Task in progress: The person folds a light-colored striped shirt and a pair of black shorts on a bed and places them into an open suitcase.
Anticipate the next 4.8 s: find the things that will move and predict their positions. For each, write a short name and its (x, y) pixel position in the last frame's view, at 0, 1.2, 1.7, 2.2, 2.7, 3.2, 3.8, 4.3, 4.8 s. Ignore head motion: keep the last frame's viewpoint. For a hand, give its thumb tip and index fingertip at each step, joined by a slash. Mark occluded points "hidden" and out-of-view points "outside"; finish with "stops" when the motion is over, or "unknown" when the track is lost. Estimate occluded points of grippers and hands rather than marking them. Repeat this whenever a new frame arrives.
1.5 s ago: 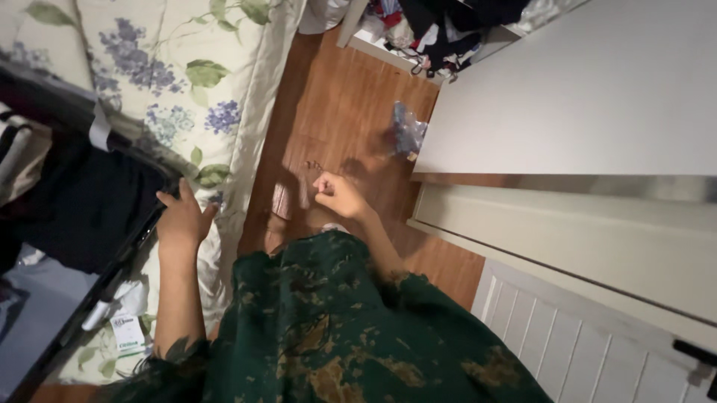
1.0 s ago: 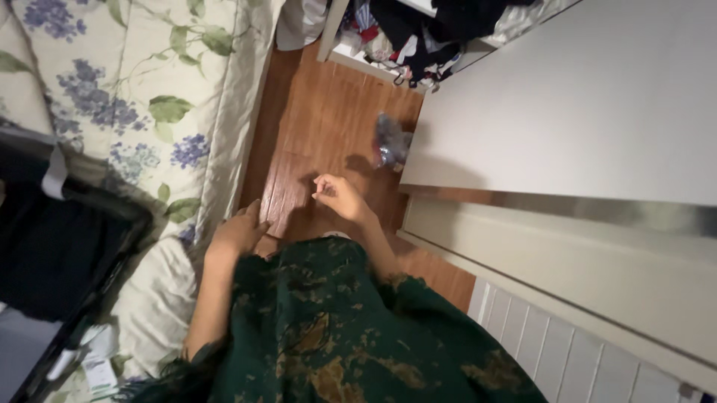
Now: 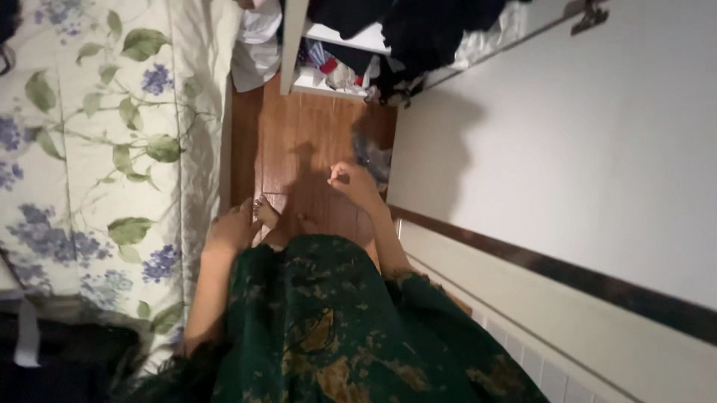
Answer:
black shorts: hidden hidden hidden (294, 82) (251, 96) (236, 59) (83, 84) (19, 161) (1, 167)
small black lace garment: hidden hidden hidden hidden (292, 147) (290, 142) (222, 169) (102, 196) (115, 201)
left hand: (262, 221)/(248, 196) (249, 168)/(237, 154) (229, 135)/(220, 122) (258, 108)/(246, 105) (273, 132)/(251, 125) (267, 136)/(236, 127) (190, 151)/(161, 141) (93, 180)/(53, 178) (86, 217)/(82, 202)

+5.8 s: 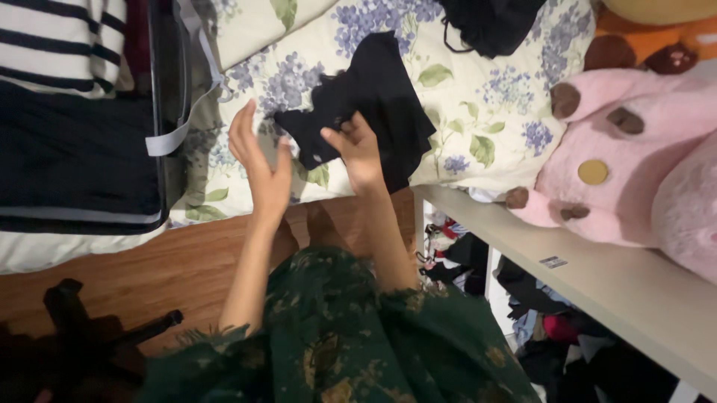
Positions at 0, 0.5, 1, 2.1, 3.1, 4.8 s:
small black lace garment: (317, 123) (336, 155) (338, 130) (312, 101) (288, 119) hidden
left hand: (287, 141)/(255, 102) (322, 143)/(300, 140) (296, 170)/(287, 152) (356, 130)/(353, 85) (285, 130)/(278, 121) outside
right hand: (331, 132)/(331, 119) (354, 158)/(366, 135) (403, 158)/(407, 145) (358, 131)/(381, 86) (338, 125)/(336, 93) unknown

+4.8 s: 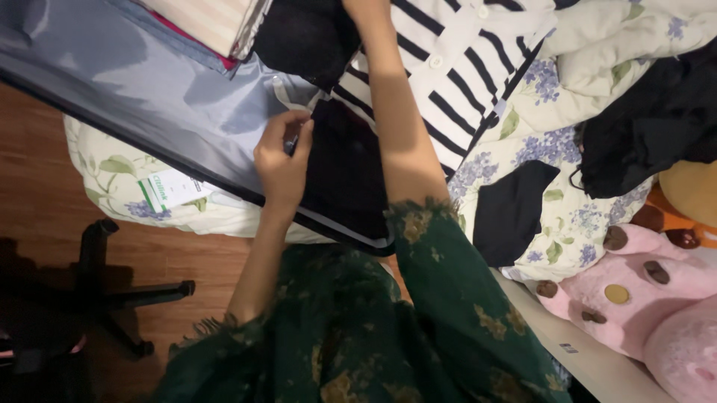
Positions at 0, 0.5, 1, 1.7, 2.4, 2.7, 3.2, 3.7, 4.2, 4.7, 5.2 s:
black shorts: (511, 213) (511, 213) (511, 213) (511, 213) (501, 221) (526, 237) (510, 219) (503, 214) (522, 224) (498, 234) (495, 232)
left hand: (309, 122)/(303, 115) (292, 108)/(293, 102) (310, 109)/(314, 105) (470, 231)/(471, 228) (480, 245)/(469, 227) (507, 241)/(501, 227) (497, 264)/(515, 236) (496, 250)/(500, 233) (486, 232)/(483, 207) (446, 240)/(447, 218) (485, 187)/(478, 169)

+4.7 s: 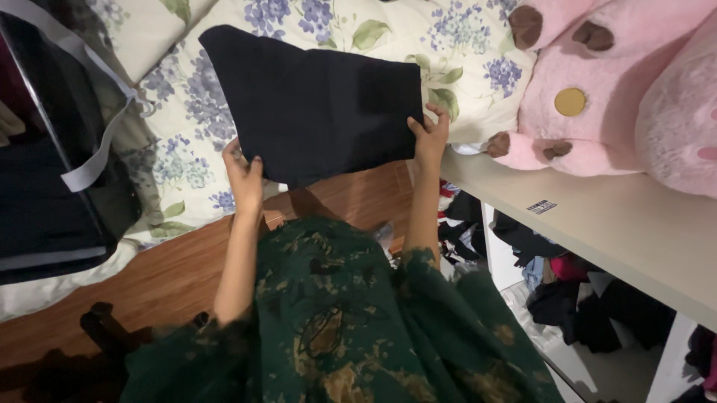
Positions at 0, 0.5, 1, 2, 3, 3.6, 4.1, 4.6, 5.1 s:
black shorts: (317, 110) (315, 108) (310, 109) (277, 104) (269, 94) (266, 104) (115, 168) outside outside
left hand: (258, 157)/(238, 133) (237, 70)/(223, 54) (211, 74)/(170, 32) (220, 122)/(267, 108) (269, 117)/(219, 103) (263, 129)/(219, 114) (130, 209)/(64, 202) outside outside
right hand: (410, 121)/(427, 107) (405, 120)/(422, 100) (394, 114)/(405, 102) (313, 126)/(310, 97) (279, 124)/(290, 89) (280, 132)/(299, 72) (163, 195)/(128, 118) outside outside

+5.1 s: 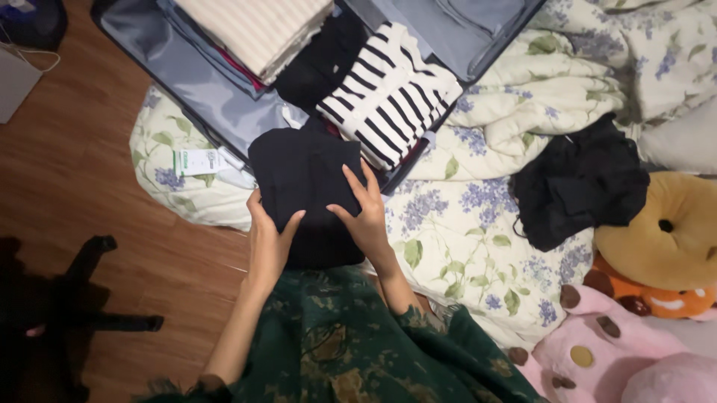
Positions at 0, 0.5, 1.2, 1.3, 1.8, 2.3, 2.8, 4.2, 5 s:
black shorts: (308, 196) (293, 176) (278, 183) (275, 191) (269, 210) (264, 207) (263, 211) (361, 135) (373, 123)
white and black striped shirt: (390, 95) (390, 95) (390, 95) (390, 95) (390, 95) (366, 112) (424, 119) (513, 232) (467, 158)
left hand: (302, 211)/(260, 186) (279, 190)/(231, 163) (257, 197)/(232, 167) (255, 200)/(230, 171) (247, 212)/(227, 192) (241, 217)/(222, 201) (233, 215)/(226, 206) (343, 122)/(347, 101) (394, 175)/(399, 131)
right hand: (329, 208)/(344, 167) (323, 183)/(326, 148) (312, 201)/(311, 161) (310, 208)/(311, 166) (336, 183)/(339, 155) (362, 141)/(375, 114) (443, 136)/(439, 127) (519, 256)/(515, 246) (518, 200)/(521, 188)

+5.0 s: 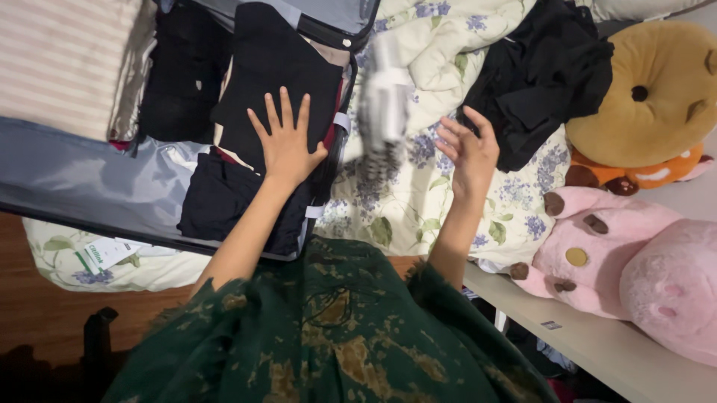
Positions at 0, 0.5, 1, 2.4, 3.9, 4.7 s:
black shorts: (278, 90) (288, 109) stops
white and black striped shirt: (383, 112) (368, 108) (390, 104) (214, 271) (249, 227) (258, 224)
left hand: (323, 146)/(305, 95) (320, 146)/(307, 106) (306, 149)/(296, 120) (144, 234)/(188, 203) (196, 212)/(164, 171) (232, 201)/(263, 156)
right hand: (463, 128)/(464, 110) (350, 103)/(387, 81) (418, 119)/(434, 71) (284, 228)/(301, 189) (288, 233)/(294, 174) (298, 231)/(292, 178)

